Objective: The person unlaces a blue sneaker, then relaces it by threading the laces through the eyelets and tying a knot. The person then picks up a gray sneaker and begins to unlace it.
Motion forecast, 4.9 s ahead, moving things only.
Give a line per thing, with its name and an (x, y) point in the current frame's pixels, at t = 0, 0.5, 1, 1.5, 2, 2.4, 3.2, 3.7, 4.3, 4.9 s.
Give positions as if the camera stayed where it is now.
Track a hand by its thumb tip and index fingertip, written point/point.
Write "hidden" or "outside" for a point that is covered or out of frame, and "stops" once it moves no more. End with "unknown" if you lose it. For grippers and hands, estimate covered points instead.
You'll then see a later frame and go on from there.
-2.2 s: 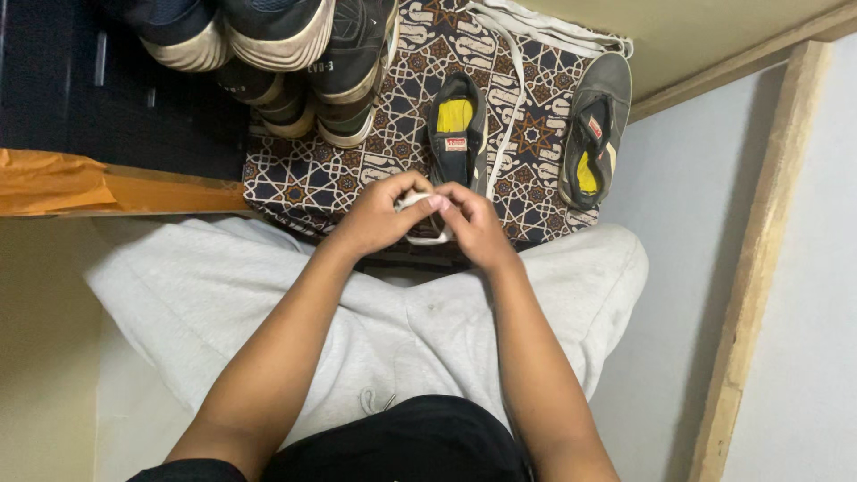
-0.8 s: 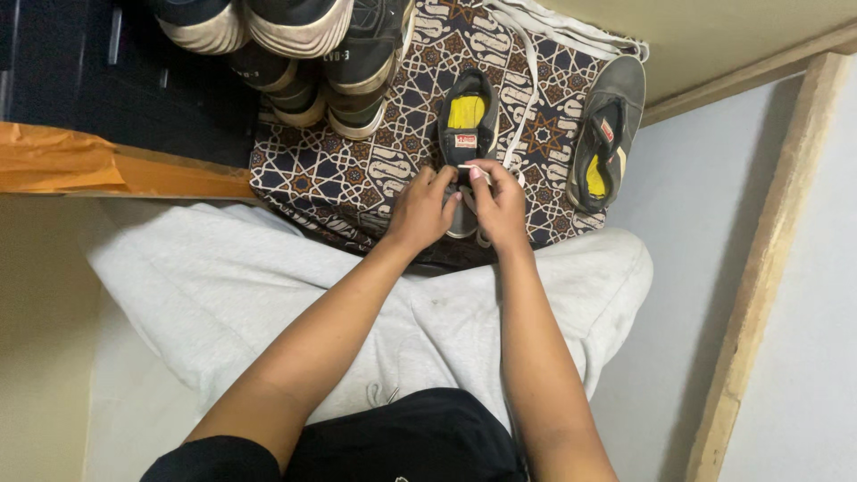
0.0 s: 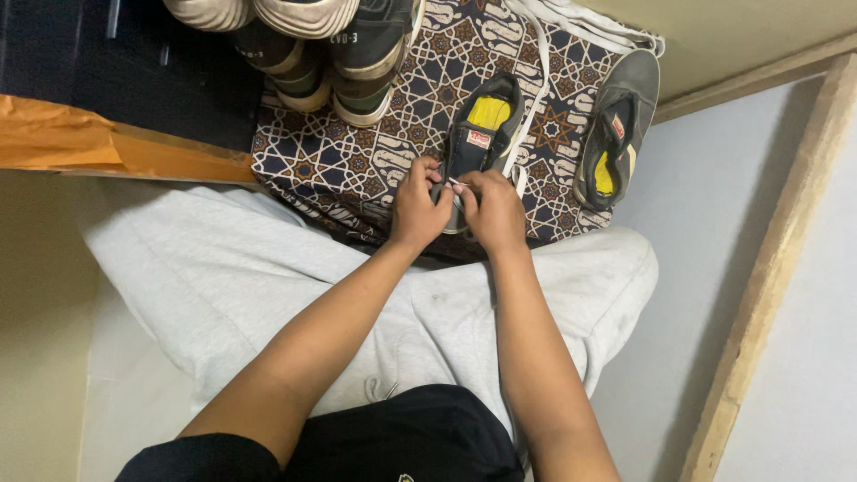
white shoelace: (510, 161) (511, 161) (513, 159) (513, 159) (515, 159) (463, 188) (457, 178) (460, 180) (461, 182) (445, 181)
left hand: (449, 187)/(435, 163) (449, 187)/(436, 170) (451, 187)/(439, 171) (456, 188)/(448, 175) (451, 186)/(448, 176) (440, 178)/(438, 175) (369, 152)/(367, 152) (329, 137)/(285, 120) (430, 181)/(419, 183) (242, 103)/(249, 121)
right hand: (460, 186)/(462, 181) (464, 182)/(463, 180) (466, 186)/(462, 179) (468, 189)/(463, 180) (464, 186)/(460, 178) (448, 207)/(460, 171) (457, 209)/(491, 148) (451, 209)/(505, 145) (453, 210)/(505, 164) (454, 208)/(502, 163)

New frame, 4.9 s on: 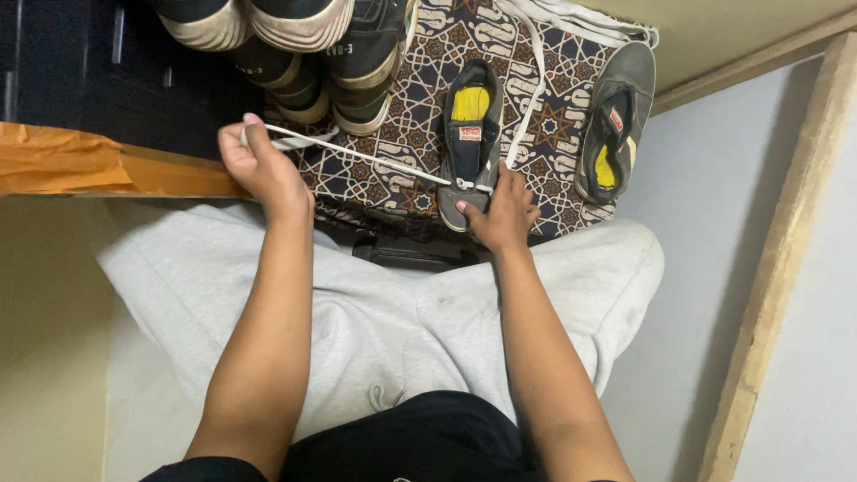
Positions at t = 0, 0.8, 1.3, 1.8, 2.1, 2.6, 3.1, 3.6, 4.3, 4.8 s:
white shoelace: (449, 182) (436, 181) (461, 182) (462, 180) (457, 181) (453, 176) (445, 173) (447, 182) (473, 156) (467, 162)
left hand: (249, 118)/(256, 135) (381, 151)/(372, 131) (445, 181)/(437, 180) (442, 179)/(445, 179) (435, 184)/(446, 179) (383, 176)/(393, 177) (332, 145)/(308, 139) (298, 148)/(292, 130) (415, 161)/(420, 129) (436, 187)/(437, 195)
right hand: (459, 208)/(505, 161) (471, 199)/(498, 177) (462, 203)/(487, 161) (465, 203)/(489, 163) (466, 200)/(489, 161) (462, 196)/(486, 158) (497, 172)/(501, 155) (513, 164)/(517, 159) (478, 155)/(465, 157) (455, 175)/(447, 179)

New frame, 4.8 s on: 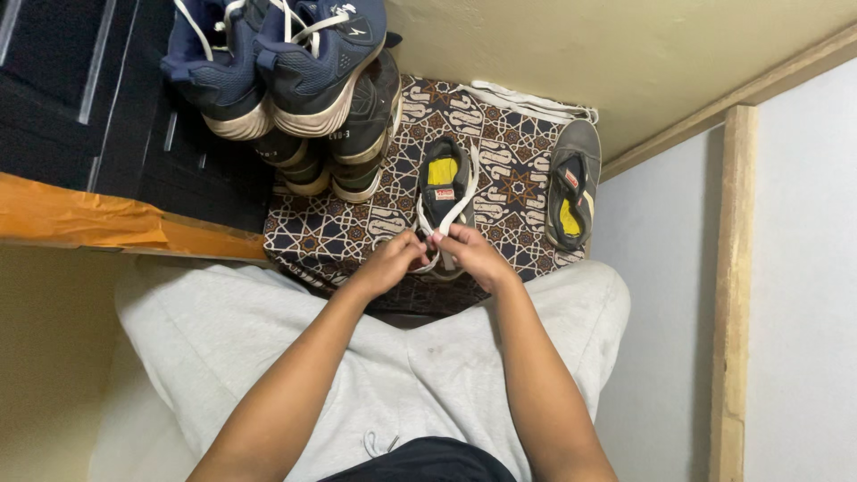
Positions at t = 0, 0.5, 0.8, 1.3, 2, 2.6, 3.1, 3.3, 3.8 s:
white shoelace: (445, 225) (430, 246) (450, 260) (423, 272) (418, 268) stops
left hand: (419, 248)/(420, 255) (426, 223)/(443, 227) (449, 243)/(465, 249) (419, 203)/(432, 191) (426, 208)/(424, 181) (422, 205)/(414, 169) stops
right hand: (435, 237)/(428, 241) (430, 268)/(430, 275) (488, 199)/(470, 200) (429, 243)/(422, 239) (448, 221)/(452, 207) (468, 202)/(485, 176) stops

